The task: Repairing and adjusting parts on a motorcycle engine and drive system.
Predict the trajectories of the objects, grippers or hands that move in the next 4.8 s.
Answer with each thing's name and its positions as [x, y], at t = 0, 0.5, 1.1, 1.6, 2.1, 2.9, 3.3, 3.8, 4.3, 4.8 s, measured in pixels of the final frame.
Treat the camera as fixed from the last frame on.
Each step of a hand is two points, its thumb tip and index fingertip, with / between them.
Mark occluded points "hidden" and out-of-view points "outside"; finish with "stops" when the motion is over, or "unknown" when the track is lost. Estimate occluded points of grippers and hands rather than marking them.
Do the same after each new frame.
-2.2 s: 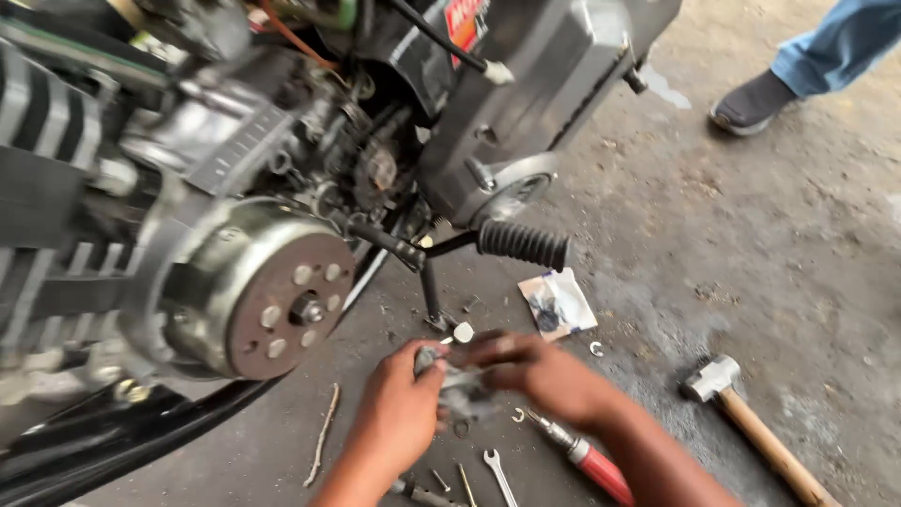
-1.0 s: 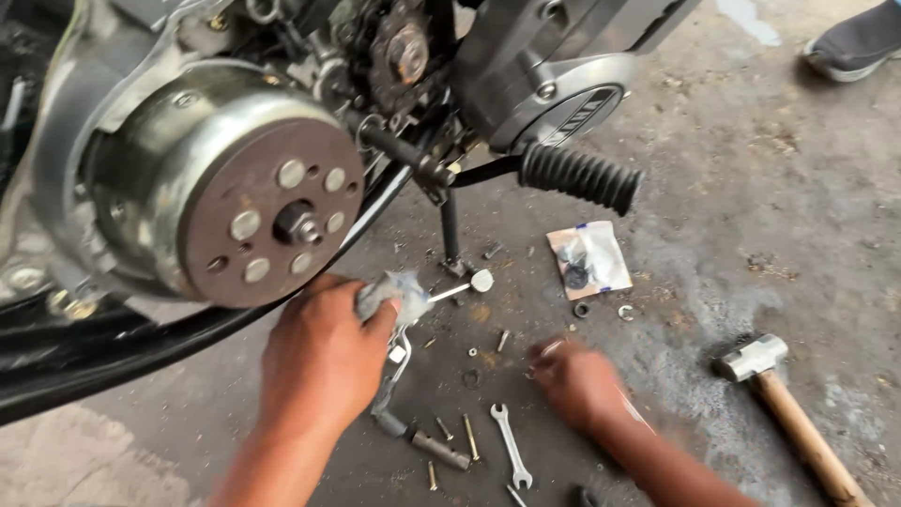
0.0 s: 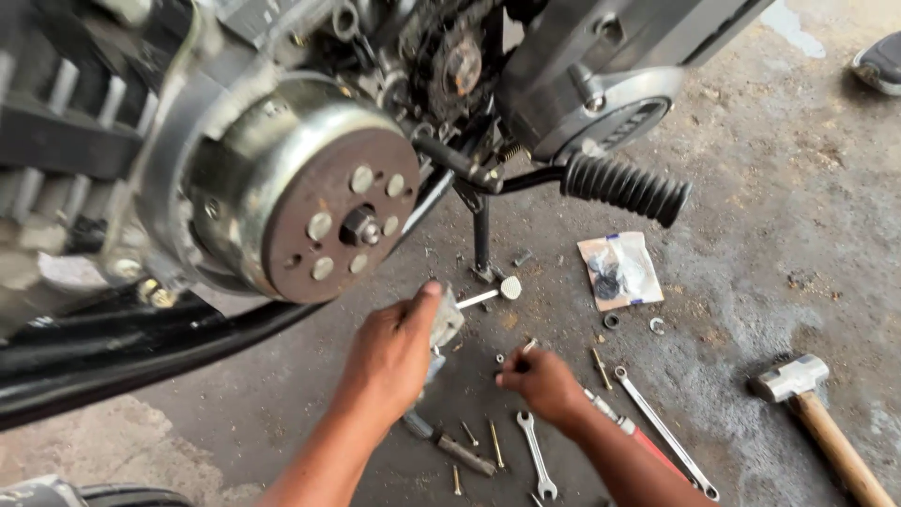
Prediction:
small grey rag: [442, 321] [513, 277] [508, 282] [520, 274] [541, 299] [520, 294] [493, 301] [498, 315] [489, 288] [495, 304]
thin dark washer: [507, 344] [526, 277] hidden hidden hidden hidden hidden hidden hidden hidden
left hand: [438, 297]/[427, 338] [514, 277]/[510, 268] [509, 265]/[516, 271] [499, 246]/[512, 250] [531, 277]/[529, 273] [501, 272]/[498, 272] [483, 260]/[488, 275] [485, 294]/[483, 288] [476, 271]/[482, 283] [476, 290]/[478, 309]
right hand: [501, 376]/[511, 374] [528, 295]/[526, 303] [535, 278]/[527, 280] [565, 260]/[553, 253] [522, 255]/[524, 260] [510, 248]/[518, 272] [505, 264]/[493, 270] [487, 264]/[499, 302] [502, 265]/[489, 270] [500, 267]/[487, 278]

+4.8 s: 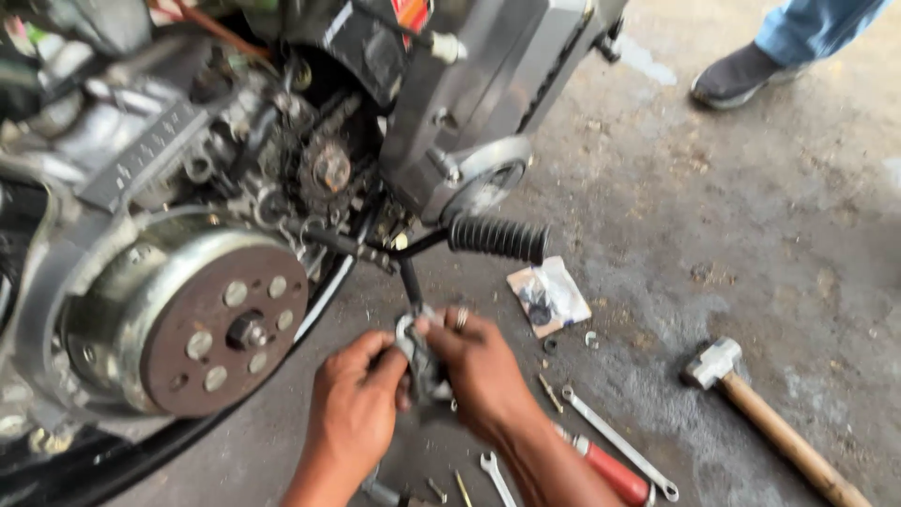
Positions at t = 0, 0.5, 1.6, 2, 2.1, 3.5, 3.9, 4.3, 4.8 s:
small grey rag: [422, 359] [420, 354] [386, 342] [392, 347] [368, 346] hidden hidden [484, 450] [476, 455]
left hand: [403, 349]/[409, 367] [404, 361]/[411, 363] [388, 330]/[389, 330] [382, 320]/[378, 325] [359, 330]/[359, 316] unknown
right hand: [419, 323]/[410, 335] [415, 345]/[429, 351] [405, 359]/[397, 304] [410, 341]/[413, 301] [414, 310]/[428, 273] [331, 255]/[373, 197] [323, 245]/[353, 238] [310, 238]/[332, 216] [319, 257]/[353, 196]

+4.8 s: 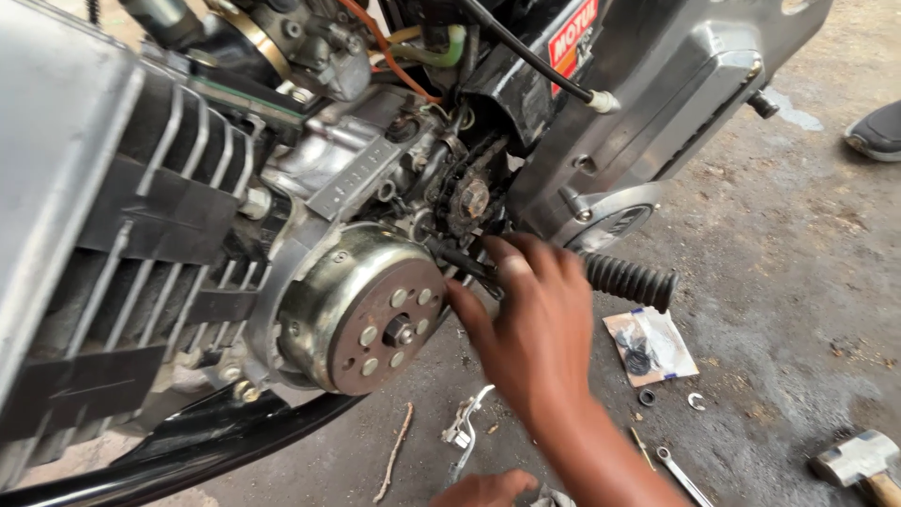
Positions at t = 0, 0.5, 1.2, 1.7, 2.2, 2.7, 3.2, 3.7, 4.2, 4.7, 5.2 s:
small grey rag: [550, 499] outside outside [555, 491] [597, 378] [596, 369] [588, 380] [565, 366] [558, 390] [552, 396] [553, 323]
silver circlip: [697, 401] [693, 395] [689, 390] hidden hidden hidden hidden [592, 338] [581, 346] [553, 333] [546, 333]
left hand: outside/[530, 481] [545, 504]/[530, 465] outside/[542, 486] [577, 504]/[572, 496] [596, 355]/[589, 345] [599, 347]/[601, 344] [574, 331]/[578, 325] [560, 336]/[558, 312] [579, 354]/[571, 336] [544, 336]/[543, 343] [534, 343]/[529, 347]
right hand: [455, 286]/[493, 235] [676, 396]/[684, 384] [695, 396]/[698, 385] [670, 396]/[675, 397] [612, 367]/[610, 373] [613, 361]/[615, 366] [602, 359]/[596, 363] [600, 346]/[594, 352] [595, 357]/[590, 357] [541, 380]/[531, 357] [549, 339]/[549, 328]

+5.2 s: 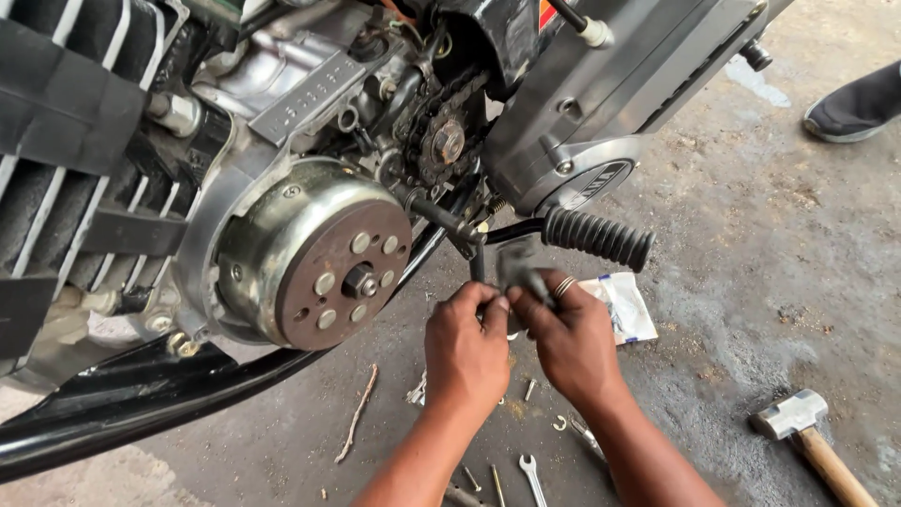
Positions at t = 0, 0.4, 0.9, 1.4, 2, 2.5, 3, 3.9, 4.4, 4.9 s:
small grey rag: [521, 279] [518, 294] [470, 479] hidden hidden hidden hidden hidden hidden hidden
left hand: [501, 298]/[495, 303] [493, 297]/[490, 296] [486, 291]/[481, 297] [497, 288]/[491, 287] [477, 267]/[479, 276] [439, 247]/[467, 238] [428, 226]/[464, 214] [433, 221]/[469, 217] [433, 229]/[470, 236] [433, 215]/[460, 207]
right hand: [516, 295]/[517, 285] [512, 291]/[509, 278] [496, 489]/[490, 482] [529, 295]/[531, 286] [523, 221]/[524, 206] [449, 218]/[426, 189] [457, 218]/[426, 188] [460, 213]/[436, 188] [453, 215]/[438, 192] [477, 209]/[445, 196]

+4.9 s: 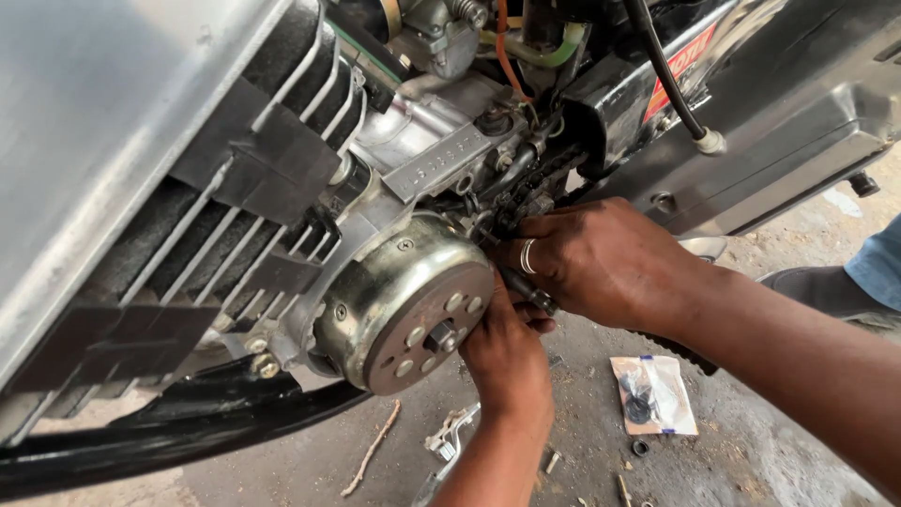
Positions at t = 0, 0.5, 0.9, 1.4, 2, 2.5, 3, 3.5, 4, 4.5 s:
left hand: [488, 271]/[513, 267] [489, 260]/[516, 257] [488, 263]/[515, 256] [491, 266]/[505, 254] [494, 267]/[509, 254] [487, 260]/[506, 248] [486, 265]/[509, 252] [489, 269]/[516, 262] [539, 275]/[546, 279] [553, 357]/[520, 344]
right hand: [534, 278]/[506, 258] [529, 271]/[526, 263] [548, 278]/[506, 261] [563, 310]/[510, 242] [551, 307]/[499, 232] [537, 290]/[496, 247] [557, 314]/[502, 250] [582, 297]/[528, 252] [661, 312]/[629, 258] [570, 414]/[579, 391]

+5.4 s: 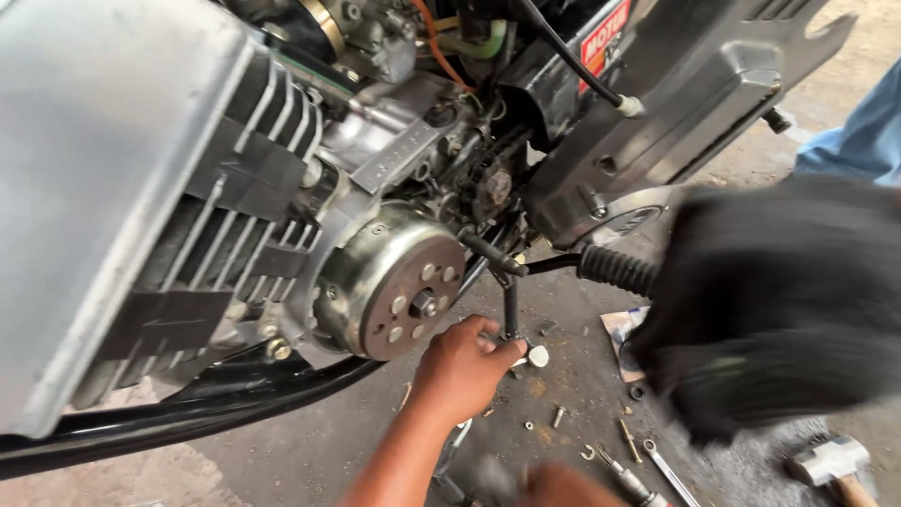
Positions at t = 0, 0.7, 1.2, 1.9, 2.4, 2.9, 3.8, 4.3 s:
small grey rag: hidden [498, 359] [480, 354] [503, 354] [482, 363] [494, 418] [476, 354] [469, 352]
left hand: [523, 346]/[493, 328] [512, 386]/[505, 381] [488, 372]/[480, 352] [502, 357]/[482, 372] [490, 367]/[490, 364] [504, 399]/[501, 391] [487, 356]/[475, 331] [483, 335]/[477, 333]

